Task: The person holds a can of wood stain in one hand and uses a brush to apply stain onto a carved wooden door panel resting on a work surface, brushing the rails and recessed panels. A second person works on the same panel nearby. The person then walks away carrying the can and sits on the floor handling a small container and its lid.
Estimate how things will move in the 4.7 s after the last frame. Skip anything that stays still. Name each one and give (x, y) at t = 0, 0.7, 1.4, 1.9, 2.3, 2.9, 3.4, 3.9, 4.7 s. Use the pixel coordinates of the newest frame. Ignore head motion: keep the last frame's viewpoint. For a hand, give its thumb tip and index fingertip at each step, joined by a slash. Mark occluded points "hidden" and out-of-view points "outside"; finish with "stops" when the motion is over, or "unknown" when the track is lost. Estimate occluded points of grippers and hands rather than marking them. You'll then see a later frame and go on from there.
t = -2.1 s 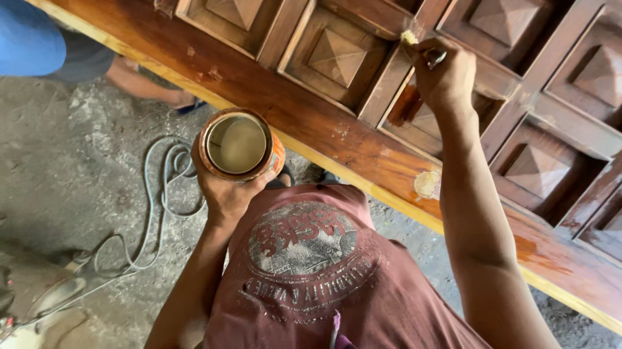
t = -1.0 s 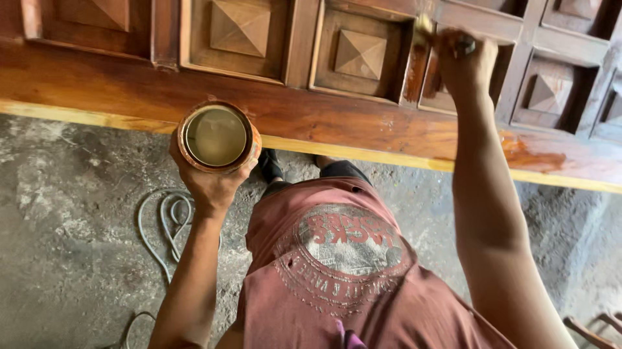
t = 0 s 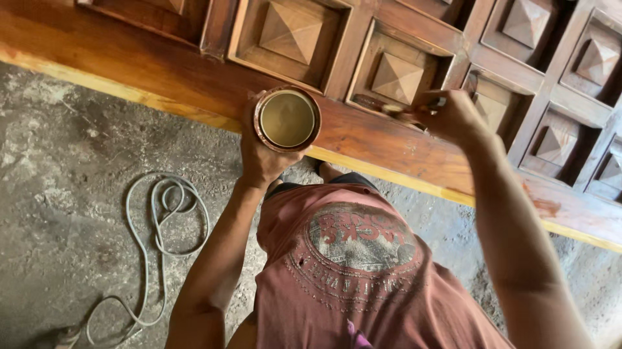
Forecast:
paintbrush with yellow and black handle: (408, 110) (359, 38) (377, 29) (394, 38) (387, 30) (430, 42) (367, 95) (385, 89) (389, 87)
right hand: (405, 112)/(404, 107) (345, 44)/(349, 50) (363, 25)/(362, 40) (385, 37)/(376, 51) (376, 25)/(382, 44) (422, 25)/(423, 28) (361, 98)/(363, 96) (389, 91)/(399, 91) (385, 76)/(389, 82)

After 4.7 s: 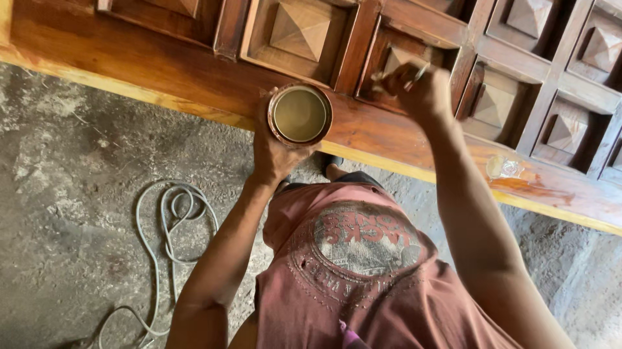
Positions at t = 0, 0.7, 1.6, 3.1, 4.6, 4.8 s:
orange can of wood stain: (299, 114) (317, 118) stops
paintbrush with yellow and black handle: (398, 80) (424, 45) (455, 71) (410, 39) (447, 102) (424, 110)
left hand: (321, 136)/(269, 93) (338, 140)/(288, 94) (337, 140)/(289, 98) (338, 142)/(291, 94) (337, 145)/(295, 101) (338, 145)/(295, 102)
right hand: (394, 69)/(398, 74) (411, 45)/(412, 58) (434, 66)/(432, 64) (403, 27)/(411, 31) (435, 103)/(442, 110) (420, 112)/(425, 111)

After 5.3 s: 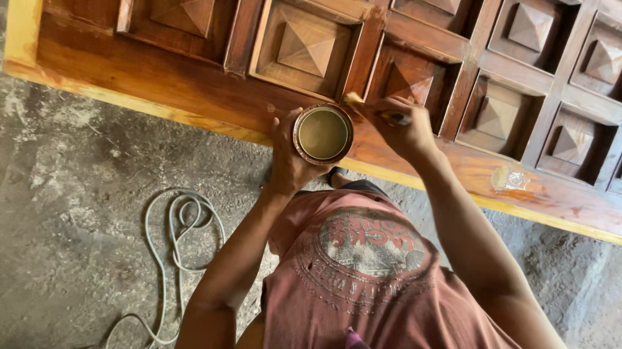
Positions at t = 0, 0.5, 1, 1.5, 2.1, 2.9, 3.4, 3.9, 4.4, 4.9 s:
paintbrush with yellow and black handle: (374, 110) (392, 88) (330, 131) (392, 130) (462, 162) (479, 112) (486, 138) (500, 136) (488, 125) (472, 77)
left hand: (342, 155)/(299, 113) (344, 159)/(299, 112) (340, 151)/(303, 110) (339, 150)/(303, 102) (327, 162)/(284, 103) (345, 195)/(329, 178) (365, 176)/(330, 147) (379, 167)/(349, 157) stops
right hand: (375, 107)/(380, 106) (379, 92)/(383, 90) (316, 138)/(321, 127) (381, 125)/(390, 121) (486, 166)/(478, 165) (479, 121)/(479, 116) (486, 143)/(482, 137) (489, 143)/(488, 137) (488, 116)/(492, 108) (467, 78)/(474, 82)

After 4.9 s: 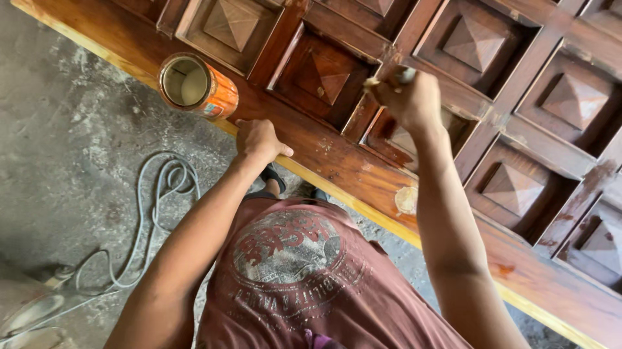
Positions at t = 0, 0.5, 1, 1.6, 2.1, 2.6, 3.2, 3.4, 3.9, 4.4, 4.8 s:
paintbrush with yellow and black handle: (388, 81) (427, 100) (375, 106) (375, 128) (408, 158) (396, 151) (412, 151) (447, 170) (401, 167) (432, 138) (446, 123)
right hand: (382, 82)/(391, 88) (429, 106)/(431, 103) (378, 104)/(376, 98) (378, 122)/(382, 120) (405, 159)/(408, 156) (387, 155)/(397, 155) (408, 156)/(415, 165) (416, 167)/(431, 176) (394, 172)/(392, 162) (427, 137)/(428, 136) (427, 132)/(431, 133)

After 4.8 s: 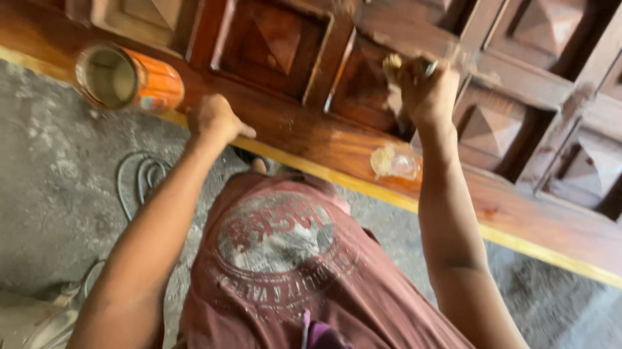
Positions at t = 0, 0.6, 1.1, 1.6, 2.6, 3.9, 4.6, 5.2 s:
orange can of wood stain: (129, 80) (129, 80) (129, 80) (129, 80) (129, 80) (129, 80) (142, 78) (76, 62)
paintbrush with yellow and black handle: (409, 69) (411, 119) (431, 73) (429, 53) (357, 61) (386, 82) (338, 117) (296, 64)
left hand: (254, 135)/(224, 118) (254, 134)/(225, 118) (254, 135)/(225, 118) (259, 134)/(229, 118) (256, 135)/(228, 120) (230, 133)/(203, 115) (188, 109)/(107, 59) (126, 92)/(47, 41)
right hand: (391, 83)/(395, 83) (413, 102)/(414, 112) (433, 68)/(435, 82) (411, 46)/(412, 61) (377, 73)/(371, 58) (377, 88)/(381, 87) (327, 113)/(337, 110) (287, 64)/(297, 65)

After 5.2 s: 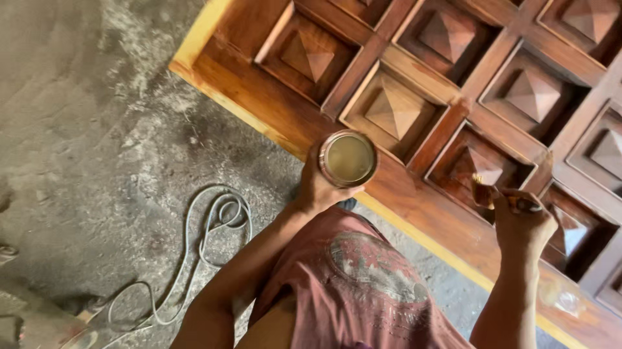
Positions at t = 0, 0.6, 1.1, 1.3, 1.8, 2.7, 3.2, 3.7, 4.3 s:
orange can of wood stain: (348, 159) (266, 120) (286, 114) (288, 117) (283, 119) (282, 119) (283, 120) (294, 115) (315, 127)
paintbrush with yellow and black handle: (503, 197) (408, 45) (449, 83) (380, 23) (396, 43) (470, 115) (357, 80) (360, 122) (340, 133)
left hand: (362, 185)/(329, 137) (285, 144)/(243, 99) (298, 139)/(267, 84) (298, 145)/(271, 88) (297, 145)/(264, 88) (296, 148)/(267, 89) (296, 146)/(263, 89) (302, 146)/(276, 85) (318, 154)/(299, 96)
right hand: (494, 194)/(502, 196) (398, 42)/(402, 32) (463, 57)/(460, 75) (374, 15)/(381, 20) (400, 39)/(403, 31) (465, 97)/(469, 94) (350, 78)/(351, 85) (348, 122)/(355, 113) (332, 132)/(338, 125)

